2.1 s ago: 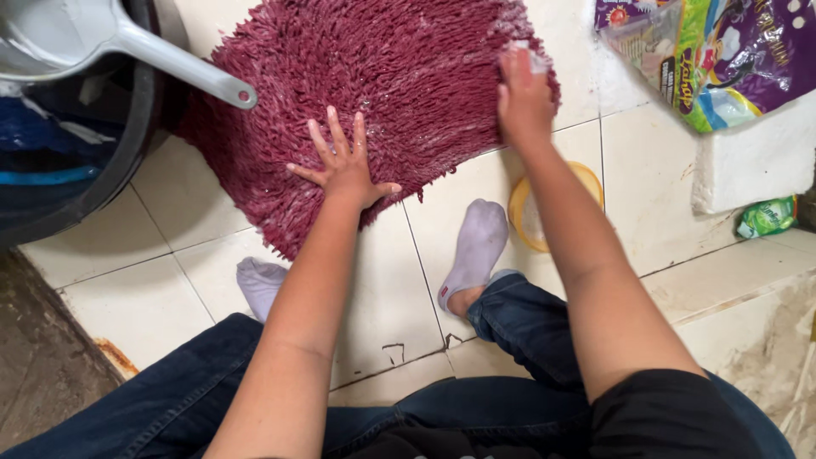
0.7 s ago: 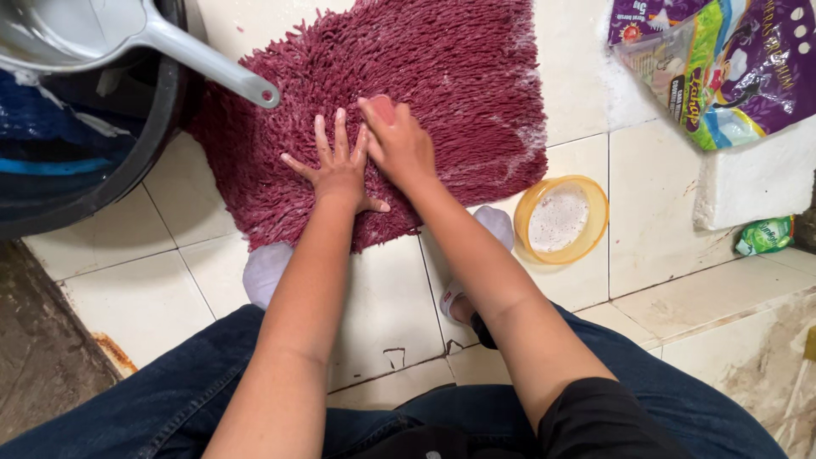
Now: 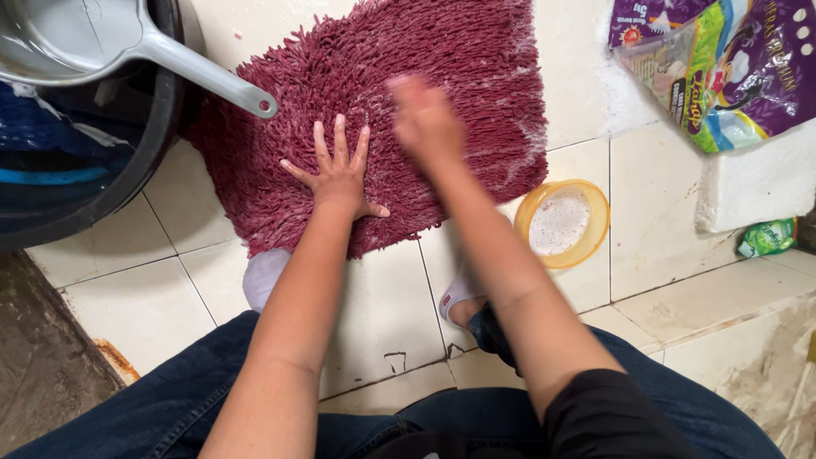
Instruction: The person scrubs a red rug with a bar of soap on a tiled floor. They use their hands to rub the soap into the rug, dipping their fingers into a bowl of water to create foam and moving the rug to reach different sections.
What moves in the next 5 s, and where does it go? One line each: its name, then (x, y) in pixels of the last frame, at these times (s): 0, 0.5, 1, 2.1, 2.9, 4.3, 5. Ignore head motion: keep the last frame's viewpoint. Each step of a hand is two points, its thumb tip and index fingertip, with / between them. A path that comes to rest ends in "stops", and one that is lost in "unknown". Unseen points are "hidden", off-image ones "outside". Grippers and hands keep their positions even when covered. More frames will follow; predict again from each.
pink soap bar: (408, 94) (422, 74) (551, 52) (444, 22) outside (545, 58) (562, 72)
left hand: (387, 223)/(365, 130) (388, 224)/(367, 131) (391, 207)/(368, 123) (382, 138)/(359, 77) (379, 131)/(358, 72) (383, 137)/(359, 77) (385, 136)/(358, 76)
right hand: (414, 112)/(414, 80) (417, 93)/(427, 73) (523, 60)/(535, 22) (433, 27)/(444, 33) outside (532, 64)/(532, 71) (541, 87)/(551, 55)

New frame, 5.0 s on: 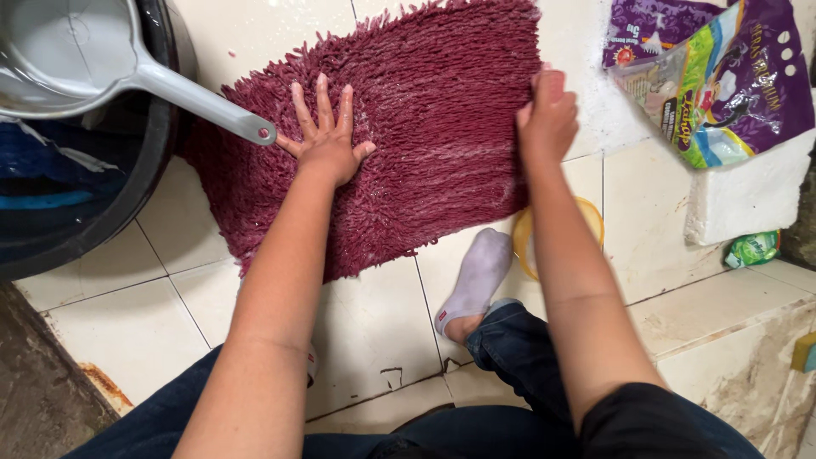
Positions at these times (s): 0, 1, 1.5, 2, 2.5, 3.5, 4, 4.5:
pink soap bar: (549, 87) (361, 59) (530, 12) (505, 3) (356, 58) outside (362, 38) (458, 33)
right hand: (529, 100)/(538, 70) (380, 80)/(364, 40) (503, 31)/(517, 5) (489, 9)/(499, 3) (365, 67)/(363, 44) (525, 14)/(539, 7) (363, 53)/(368, 44) (459, 63)/(445, 35)

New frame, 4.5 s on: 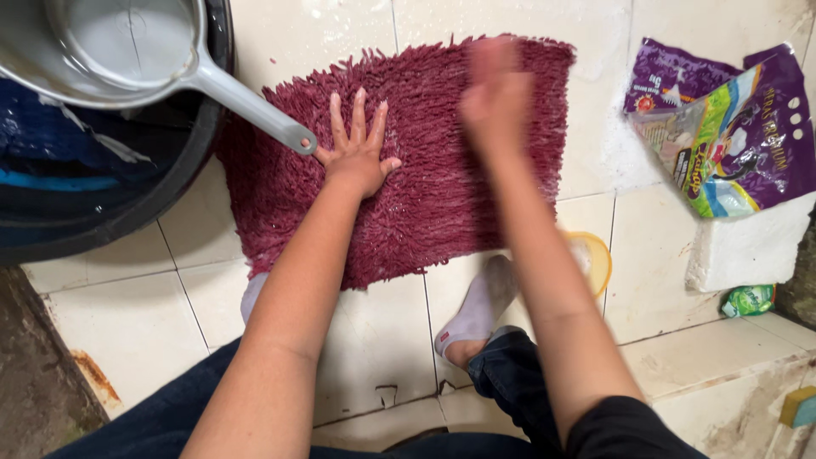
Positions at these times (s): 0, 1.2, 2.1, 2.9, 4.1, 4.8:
shaggy red rug: (395, 159) (394, 153) (391, 161) (395, 118) (394, 132) (394, 128)
pink soap bar: (492, 59) (558, 117) (541, 154) (469, 98) (432, 147) (441, 112)
left hand: (399, 163)/(383, 103) (398, 161)/(382, 99) (394, 180)/(377, 137) (401, 155)/(374, 106) (379, 196)/(361, 158) (376, 195)/(361, 159)
right hand: (490, 88)/(479, 59) (546, 124)/(566, 93) (530, 151)/(553, 134) (456, 106)/(479, 83) (422, 162)/(420, 147) (429, 129)/(430, 105)

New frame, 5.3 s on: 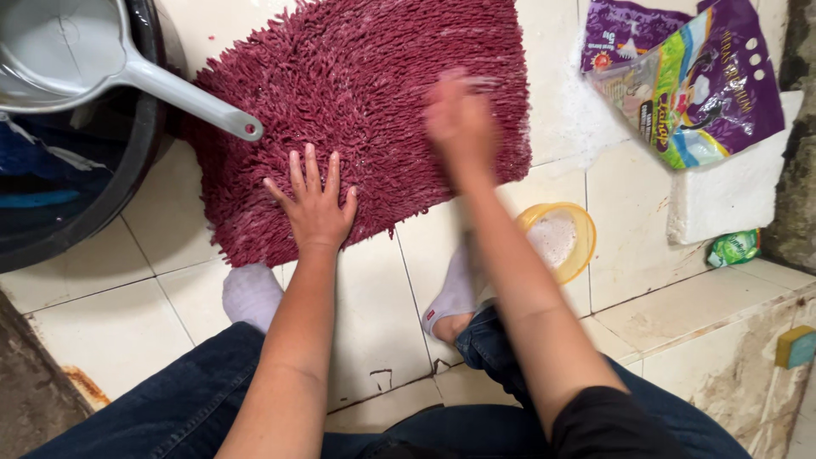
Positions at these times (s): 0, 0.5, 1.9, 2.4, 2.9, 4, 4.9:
pink soap bar: (450, 92) (567, 111) (545, 118) (416, 156) (406, 111) (533, 53) (425, 5)
right hand: (456, 91)/(449, 109) (556, 111)/(575, 96) (535, 121)/(553, 102) (404, 165)/(405, 148) (396, 125)/(394, 110) (526, 51)/(536, 60) (425, 36)/(434, 1)

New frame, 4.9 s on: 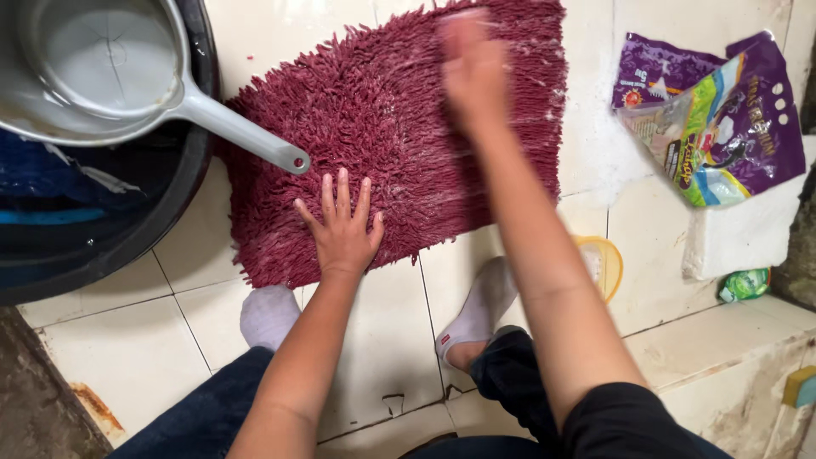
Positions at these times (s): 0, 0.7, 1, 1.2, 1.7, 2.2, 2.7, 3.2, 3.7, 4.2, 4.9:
shaggy red rug: (395, 140) (392, 140) (391, 148) (390, 145) (388, 151) (417, 158) (430, 149) (421, 163) (430, 183) (430, 183) (436, 176)
pink soap bar: (464, 34) (484, 95) (505, 156) (576, 157) (529, 150) (553, 191) (551, 210) (594, 259) (553, 299) (572, 297) (422, 219)
left hand: (377, 211)/(366, 177) (374, 210)/(362, 176) (374, 213)/(363, 178) (376, 213)/(365, 178) (382, 215)/(371, 179) (417, 226)/(416, 186) (429, 211)/(437, 165) (411, 218)/(409, 180) (530, 332)/(547, 303) (550, 316)/(547, 291) (428, 248)/(405, 218)
right hand: (460, 65)/(474, 32) (476, 111)/(472, 92) (485, 175)/(502, 141) (561, 165)/(590, 137) (515, 170)/(544, 151) (538, 212)/(571, 200) (533, 228)/(559, 221) (592, 291)/(609, 269) (535, 308)/(555, 306) (556, 310)/(569, 301) (455, 264)/(448, 221)

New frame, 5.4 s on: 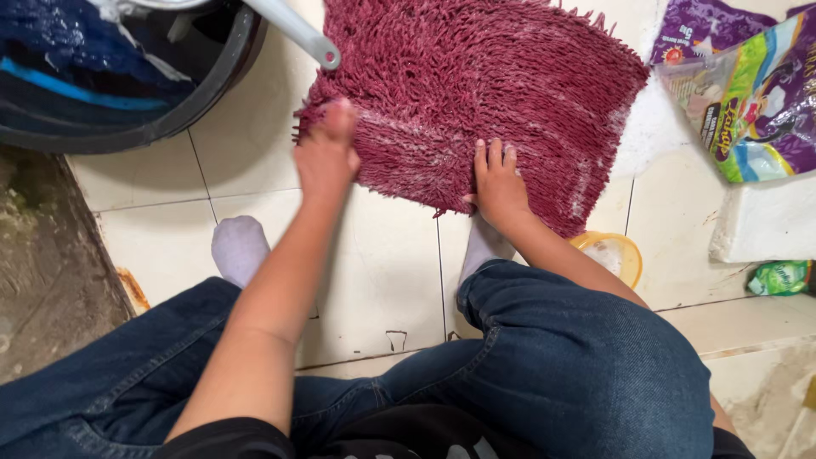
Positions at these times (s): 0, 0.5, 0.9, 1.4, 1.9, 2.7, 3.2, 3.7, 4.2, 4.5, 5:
pink soap bar: (338, 121) (434, 156) (351, 108) (444, 165) (458, 160) (414, 131) (349, 93) (457, 112) (394, 86) (386, 111) (453, 171)
left hand: (348, 150)/(346, 105) (434, 184)/(442, 146) (372, 132)/(359, 107) (442, 196)/(452, 151) (458, 193)/(461, 147) (418, 171)/(409, 118) (361, 98)/(343, 91) (457, 142)/(450, 100) (405, 105)/(396, 100) (396, 139)/(393, 118) (455, 203)/(447, 158)
right hand: (466, 203)/(482, 141) (470, 204)/(485, 144) (469, 204)/(485, 143) (472, 204)/(486, 146) (461, 202)/(477, 132) (472, 189)/(492, 128) (479, 182)/(500, 105) stops

